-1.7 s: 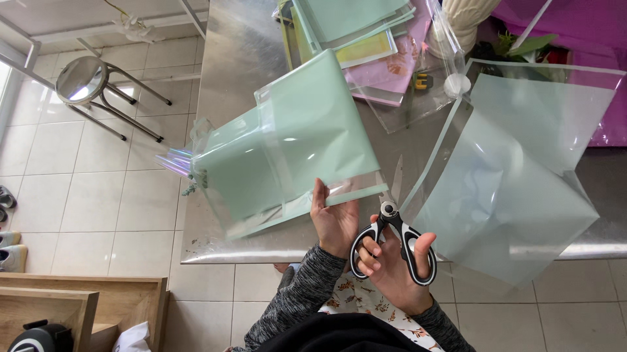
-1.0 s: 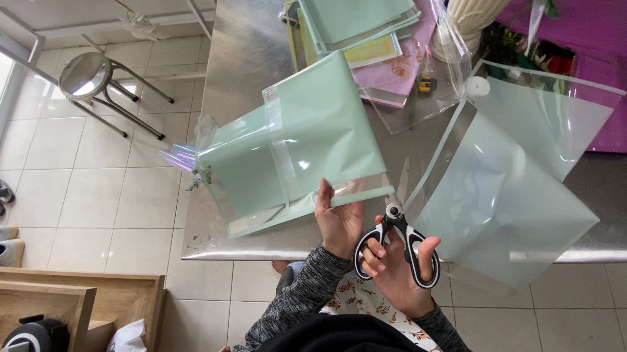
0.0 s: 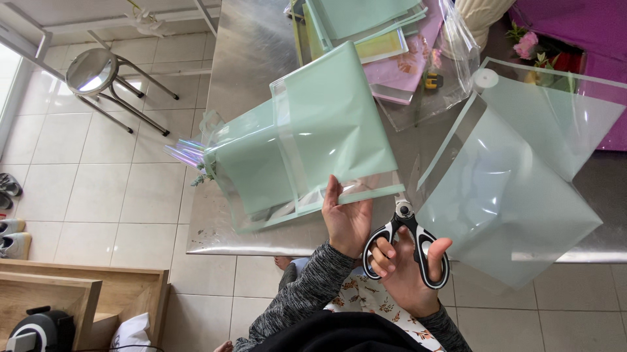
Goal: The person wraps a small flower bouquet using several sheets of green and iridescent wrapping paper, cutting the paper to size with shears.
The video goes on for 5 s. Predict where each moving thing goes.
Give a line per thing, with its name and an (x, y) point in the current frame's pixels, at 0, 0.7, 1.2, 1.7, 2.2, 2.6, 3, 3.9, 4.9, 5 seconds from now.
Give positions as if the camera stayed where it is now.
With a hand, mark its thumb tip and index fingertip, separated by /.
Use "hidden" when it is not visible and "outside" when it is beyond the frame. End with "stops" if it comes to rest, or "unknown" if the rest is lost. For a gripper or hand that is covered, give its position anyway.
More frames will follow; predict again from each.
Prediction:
black and white scissors: (405, 223) (400, 223) (400, 222) (402, 217) (406, 211) (400, 211) (391, 203) (397, 163) (410, 146) (405, 151)
mint green wrapping paper with clear border: (304, 145) (303, 148) (306, 143) (308, 148) (309, 154) (301, 164) (294, 170) (297, 171) (266, 174) (265, 173)
left hand: (332, 178)/(337, 185) (332, 181)/(337, 184) (333, 181)/(343, 194) (336, 184)/(346, 195) (341, 188)/(366, 190) (335, 197)/(355, 203) (332, 209)/(344, 219) (339, 224)/(354, 214) (322, 219)/(341, 218) (324, 221)/(326, 215)
right hand: (448, 241)/(400, 230) (432, 241)/(395, 234) (431, 239)/(400, 261) (434, 227)/(402, 251) (432, 214)/(404, 231) (419, 209)/(392, 229) (410, 205)/(379, 221) (417, 169)/(388, 191) (408, 155)/(425, 144) (402, 159)/(415, 150)

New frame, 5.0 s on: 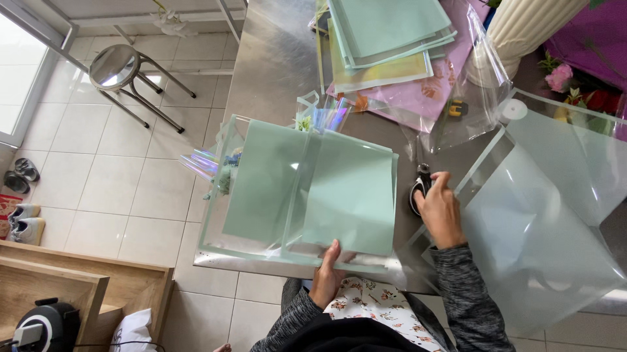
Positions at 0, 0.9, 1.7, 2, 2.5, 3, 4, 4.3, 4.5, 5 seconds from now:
black and white scissors: (422, 181) (417, 197) stops
mint green wrapping paper with clear border: (276, 192) (273, 199) (312, 203) (341, 195) (415, 200) (420, 207) (374, 197) (365, 202) stops
mint green wrapping paper offcut: (348, 197) (364, 176) (410, 118) stops
left hand: (333, 247)/(335, 238) (315, 258)/(340, 267) (321, 252)/(330, 260) (297, 258)/(306, 257) (346, 237)/(351, 243) (347, 238)/(354, 230) (366, 250)/(362, 239) (346, 241)/(354, 236) (345, 244)/(349, 241) (344, 255)/(372, 238)
right hand: (418, 189)/(432, 181) (387, 127)/(398, 120) (393, 231)/(399, 218) (415, 214)/(414, 211) (500, 218)/(503, 225) (490, 215)/(507, 206) (331, 194)/(344, 182) (392, 225)/(427, 210) (389, 241)/(401, 225) (378, 235)/(386, 218)

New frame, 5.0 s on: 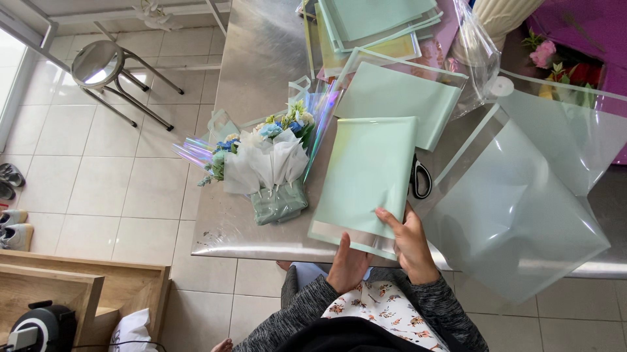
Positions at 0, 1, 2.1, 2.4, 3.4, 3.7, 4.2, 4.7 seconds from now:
black and white scissors: (419, 174) (426, 230) (420, 227) (423, 226) (424, 220) (429, 217) (423, 204) (410, 183)
mint green wrapping paper with clear border: (365, 184) (353, 156) (364, 157) (366, 155) (373, 156) (376, 157) (373, 158) (364, 164)
left hand: (344, 232)/(371, 216) (350, 184)/(357, 187) (366, 188)/(378, 194) (370, 188)/(376, 194) (377, 194)/(386, 204) (384, 199)/(410, 208) (380, 199)/(400, 213) (369, 203)/(397, 206)
right hand: (377, 210)/(383, 195) (423, 259)/(399, 228) (455, 251)/(394, 228) (449, 249)/(406, 240) (440, 237)/(413, 241) (442, 230)/(417, 239) (435, 216)/(412, 221) (424, 190)/(411, 201)

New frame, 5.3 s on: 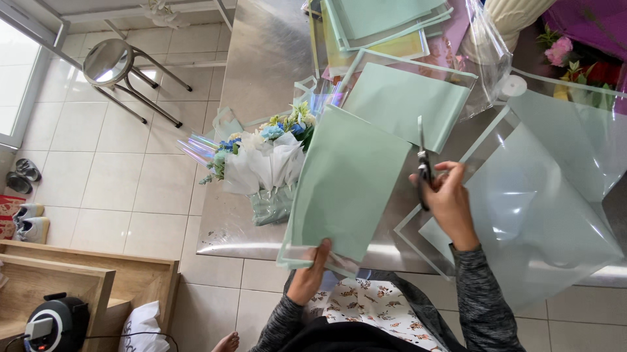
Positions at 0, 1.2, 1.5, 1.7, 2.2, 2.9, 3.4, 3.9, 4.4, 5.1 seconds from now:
black and white scissors: (423, 166) hidden hidden hidden hidden hidden (401, 191) stops
mint green wrapping paper with clear border: (343, 188) (422, 189) (401, 198) (397, 202) (384, 188) (397, 148) (404, 110) (399, 111) (393, 115) (393, 114)
mint green wrapping paper offcut: (407, 101) (407, 101) (407, 101) (407, 101) (407, 99) (470, 56) hidden hidden hidden hidden
left hand: (326, 244)/(330, 248) (312, 151)/(281, 120) (320, 184)/(343, 168) (326, 182)/(353, 176) (347, 173)/(355, 176) (363, 139)/(367, 140) (371, 95)/(367, 97) (379, 93)/(352, 78) (357, 171)/(360, 159) (372, 169)/(406, 177)
right hand: (412, 180)/(437, 170) (484, 208)/(480, 202) (419, 240)/(416, 232) (410, 242)/(407, 237) (429, 131)/(463, 116) (503, 63)/(511, 47) (430, 150)/(428, 151) (404, 166)/(402, 150) (399, 165)/(409, 162) (402, 188)/(395, 167)

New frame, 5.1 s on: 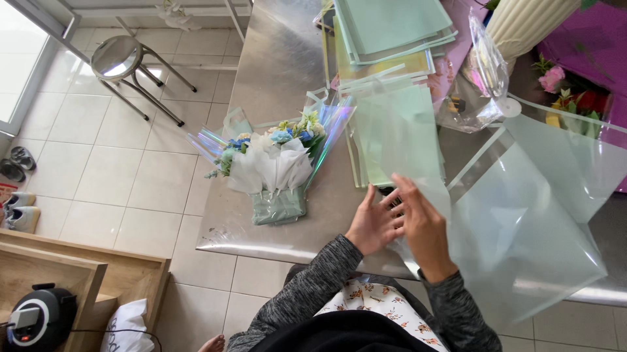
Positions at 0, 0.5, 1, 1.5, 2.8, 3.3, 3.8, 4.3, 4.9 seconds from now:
narrow folded pale green wrapping piece: (411, 191) (380, 192) (363, 196) (362, 195) (348, 193) (353, 195) (360, 189) (364, 186) (363, 181)
large translucent green wrapping sheet: (527, 203) (527, 203) (527, 203) (527, 203) (531, 223) (479, 114) outside (354, 2) (348, 6)
left hand: (372, 179)/(405, 188) (349, 205)/(389, 218) (367, 228)/(371, 220) (363, 225)/(363, 229) (340, 217)/(343, 212) (345, 218)/(349, 212) (346, 212)/(351, 208) (352, 207)/(357, 203) (352, 204)/(356, 200)
right hand: (401, 198)/(396, 178) (378, 232)/(391, 236) (389, 239)/(395, 221) (383, 250)/(381, 225) (626, 248)/(626, 246) unknown

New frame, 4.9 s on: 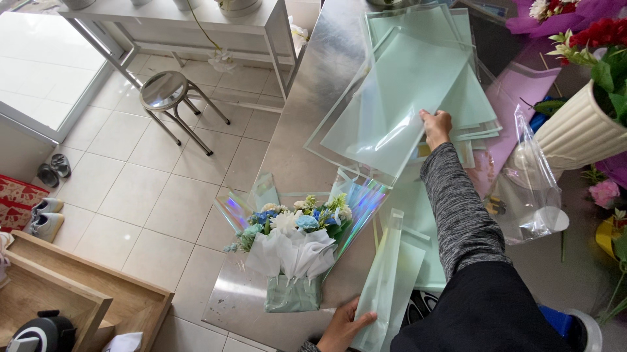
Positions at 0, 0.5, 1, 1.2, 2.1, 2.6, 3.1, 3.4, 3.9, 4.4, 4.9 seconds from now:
black and white scissors: (421, 305) (421, 305) (421, 305) (421, 305) (428, 321) (491, 338) (496, 345) stops
narrow folded pale green wrapping piece: (389, 284) (392, 281) (411, 268) (417, 280) (390, 292) (403, 282) (401, 286) (406, 302) (418, 299) (404, 293) (402, 290)
large translucent green wrapping sheet: (392, 93) (364, 174) stops
left hand: (375, 312)/(379, 303) (380, 307)/(383, 300) (402, 301)/(402, 293) (411, 317)/(411, 307) (384, 332)/(382, 313) (396, 326)/(393, 303) (403, 332)/(391, 293) (403, 296)/(388, 262) (406, 334)/(391, 294) (393, 351)/(377, 302) (394, 351)/(383, 309)
right hand: (422, 111)/(426, 113) (445, 115)/(457, 107) (421, 334)/(428, 332) (415, 343)/(429, 337) (428, 348)/(444, 339) outside outside outside outside outside (404, 349)/(408, 346)

